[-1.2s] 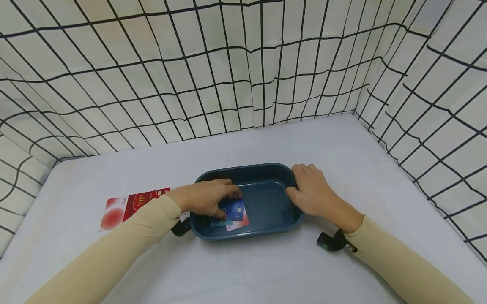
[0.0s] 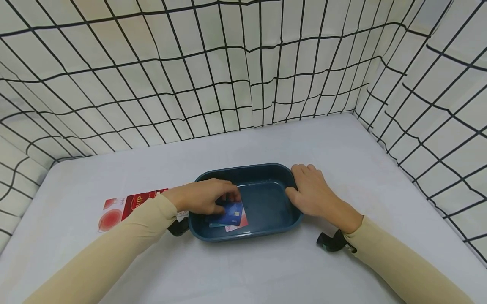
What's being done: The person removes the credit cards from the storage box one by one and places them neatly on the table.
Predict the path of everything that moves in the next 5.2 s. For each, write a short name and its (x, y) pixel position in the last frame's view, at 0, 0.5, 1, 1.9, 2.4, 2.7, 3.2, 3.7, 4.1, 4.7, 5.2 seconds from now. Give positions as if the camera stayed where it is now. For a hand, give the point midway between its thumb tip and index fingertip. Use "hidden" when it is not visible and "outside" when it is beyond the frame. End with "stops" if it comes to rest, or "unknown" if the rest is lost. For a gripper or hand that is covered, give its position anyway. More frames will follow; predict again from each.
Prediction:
dark blue VIP card: (228, 214) (226, 213) (226, 218) (224, 215) (226, 216) (224, 215) (224, 212) (225, 210) (223, 209) (210, 209) (193, 208)
left hand: (224, 205) (223, 201) (220, 207) (216, 207) (214, 207) (212, 204) (211, 200) (210, 197) (204, 196) (192, 197) (175, 198)

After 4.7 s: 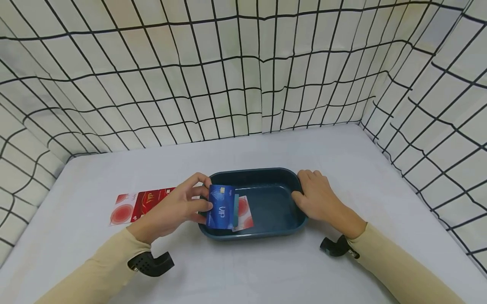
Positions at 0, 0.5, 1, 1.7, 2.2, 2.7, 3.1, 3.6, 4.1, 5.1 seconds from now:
dark blue VIP card: (221, 207) (204, 205) (194, 206) (179, 217) (179, 225) (179, 231) (181, 232) stops
left hand: (204, 195) (188, 195) (177, 197) (161, 207) (165, 215) (165, 219) (166, 221) (166, 221) (164, 218) (182, 194)

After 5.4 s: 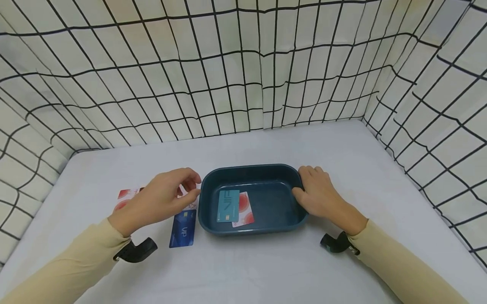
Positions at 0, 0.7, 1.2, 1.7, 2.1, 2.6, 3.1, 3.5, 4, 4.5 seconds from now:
teal VIP card: (228, 206) (228, 206) (228, 206) (228, 206) (228, 206) (230, 207) (231, 207) (233, 209) (233, 215) (234, 214)
left hand: (191, 189) (213, 189) (226, 195) (230, 195) (233, 196) (233, 199) (233, 200) (235, 201) (235, 207) (236, 206)

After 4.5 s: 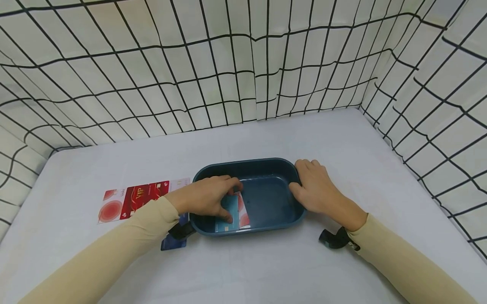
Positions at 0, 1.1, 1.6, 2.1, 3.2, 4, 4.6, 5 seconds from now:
teal VIP card: (228, 213) (232, 212) (236, 213) (236, 214) (238, 212) (242, 214) stops
left hand: (229, 204) (229, 194) (231, 201) (229, 209) (231, 207) stops

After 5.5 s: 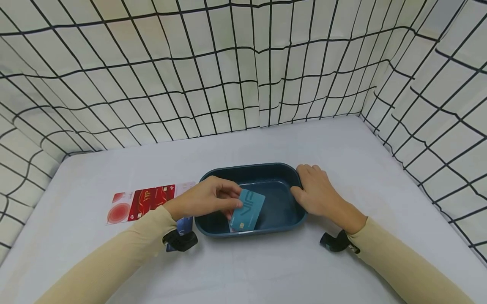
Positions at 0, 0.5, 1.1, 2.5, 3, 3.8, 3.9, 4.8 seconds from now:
teal VIP card: (247, 210) (247, 208) (240, 202) (194, 209) (183, 215) (174, 219) (173, 220) (165, 219)
left hand: (233, 202) (232, 199) (224, 193) (178, 199) (168, 204) (158, 211) (157, 212) (150, 213)

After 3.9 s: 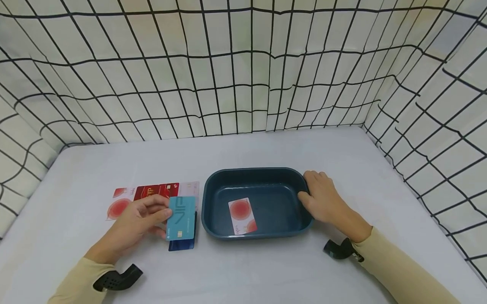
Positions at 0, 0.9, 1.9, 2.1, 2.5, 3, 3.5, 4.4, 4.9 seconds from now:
teal VIP card: (181, 219) (171, 217) (159, 227) (160, 229) (158, 231) (156, 232) (161, 231) stops
left hand: (164, 210) (155, 211) (143, 219) (144, 221) (144, 222) (142, 221) (136, 217) (173, 190) (194, 187)

